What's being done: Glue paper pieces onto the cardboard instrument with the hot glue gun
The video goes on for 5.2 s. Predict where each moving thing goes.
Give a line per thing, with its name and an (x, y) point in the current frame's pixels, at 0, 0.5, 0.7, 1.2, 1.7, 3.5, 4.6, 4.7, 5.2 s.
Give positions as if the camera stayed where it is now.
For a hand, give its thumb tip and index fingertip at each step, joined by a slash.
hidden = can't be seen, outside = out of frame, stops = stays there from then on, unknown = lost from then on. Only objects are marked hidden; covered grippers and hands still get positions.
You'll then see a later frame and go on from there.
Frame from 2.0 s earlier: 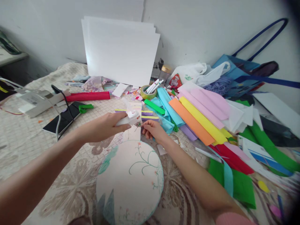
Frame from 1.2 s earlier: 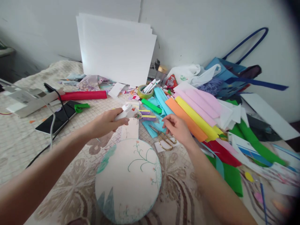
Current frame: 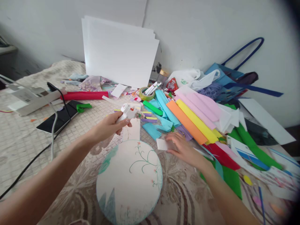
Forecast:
white hot glue gun: (129, 112) (126, 113) (126, 113) (125, 113) (124, 112) hidden (110, 120) stops
white folded paper strip: (164, 145) (150, 127) (149, 127) (149, 126) (149, 128) (150, 131) (144, 129) (144, 129) (147, 133)
right hand: (168, 149)/(165, 142) (154, 132)/(152, 125) (152, 131)/(150, 125) (152, 132)/(151, 125) (153, 132)/(151, 125) (154, 129)/(152, 137) (150, 133)/(149, 142) (150, 134)/(148, 143) (152, 135)/(147, 139)

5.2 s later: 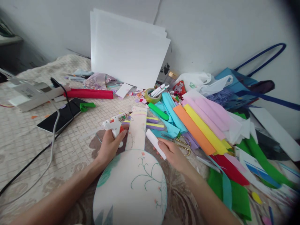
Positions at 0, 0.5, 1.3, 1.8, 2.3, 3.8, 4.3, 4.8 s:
white hot glue gun: (114, 124) (93, 108) (93, 111) stops
white folded paper strip: (156, 143) (155, 143) (155, 143) (155, 145) (154, 142) (151, 139) (152, 141) (154, 139)
left hand: (128, 130)/(126, 130) (101, 114)/(96, 115) (127, 135)/(130, 125) stops
right hand: (158, 142)/(152, 146) (158, 143)/(151, 144) (156, 142)/(153, 149) (157, 143)/(156, 153) (156, 140)/(155, 149) (155, 142)/(155, 151) (157, 142)/(159, 152) (159, 140)/(160, 150)

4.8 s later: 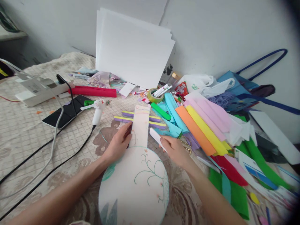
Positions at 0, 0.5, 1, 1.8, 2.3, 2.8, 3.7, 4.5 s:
white folded paper strip: (157, 138) (157, 138) (154, 140) (154, 132) (155, 134) (154, 145) (156, 146) (154, 139)
right hand: (162, 139)/(163, 149) (162, 138)/(162, 148) (159, 143)/(161, 153) (158, 134)/(158, 143) (161, 137)/(161, 145) (160, 147)/(163, 157) (161, 147)/(164, 158) (159, 140)/(161, 150)

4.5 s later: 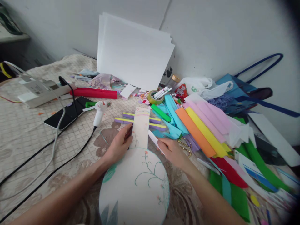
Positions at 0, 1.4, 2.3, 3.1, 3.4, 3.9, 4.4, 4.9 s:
white folded paper strip: (155, 140) (166, 147) (167, 149) (168, 152) (179, 141) (173, 141) (170, 142) (170, 144)
left hand: (133, 137)/(134, 124) (148, 136)/(151, 129) (149, 119)/(148, 126) (125, 124)/(120, 133) (109, 139)/(112, 133) (110, 143)/(108, 149) (118, 141)/(120, 140) (109, 147)/(110, 144)
right hand: (159, 142)/(162, 152) (168, 144)/(165, 152) (170, 146)/(163, 152) (172, 148)/(165, 153) (183, 139)/(175, 143) (179, 139)/(170, 143) (173, 142)/(167, 148) (173, 142)/(166, 148)

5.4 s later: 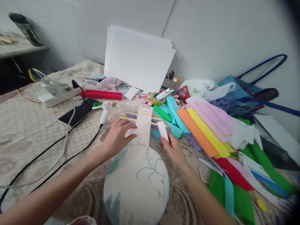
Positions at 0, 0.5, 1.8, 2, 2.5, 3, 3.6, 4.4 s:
white hot glue gun: (106, 109) (106, 109) (106, 109) (106, 109) (106, 107) (113, 119) (129, 128) (143, 132)
white folded paper strip: (163, 133) (165, 133) (166, 135) (169, 134) (161, 130) (158, 132) (159, 132) (163, 144)
left hand: (135, 134)/(136, 130) (149, 131)/(149, 132) (108, 126)/(104, 126) (108, 121)/(99, 114) (111, 115)/(106, 114) (117, 128)/(116, 124) (128, 139)/(125, 138) (141, 140)/(138, 135)
right hand: (162, 138)/(160, 136) (163, 138)/(160, 136) (166, 136)/(162, 140) (165, 137)/(162, 136) (154, 138)/(155, 136) (150, 142)/(153, 138) (151, 142)/(153, 139) (163, 148)/(162, 150)

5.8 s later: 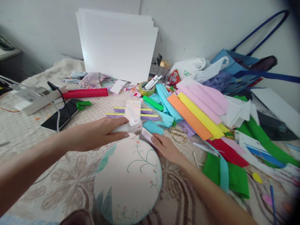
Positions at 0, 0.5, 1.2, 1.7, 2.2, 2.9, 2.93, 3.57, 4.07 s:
white hot glue gun: (133, 126) (133, 126) (133, 126) (125, 126) (87, 118) (101, 135) (105, 134) (121, 133) (124, 132)
white folded paper strip: (149, 136) (149, 136) (149, 137) (147, 136) (145, 142) stops
left hand: (128, 136)/(128, 131) (128, 136)/(127, 132) (129, 135)/(128, 131) (122, 135)/(121, 128) (93, 128)/(93, 130) (103, 145)/(103, 147) (105, 147)/(104, 148) (116, 146)/(119, 135) (120, 143)/(117, 141)
right hand: (151, 137)/(154, 147) (151, 137)/(153, 146) (151, 137)/(151, 145) (151, 137)/(153, 146) (151, 144)/(150, 147) (149, 140)/(150, 148) stops

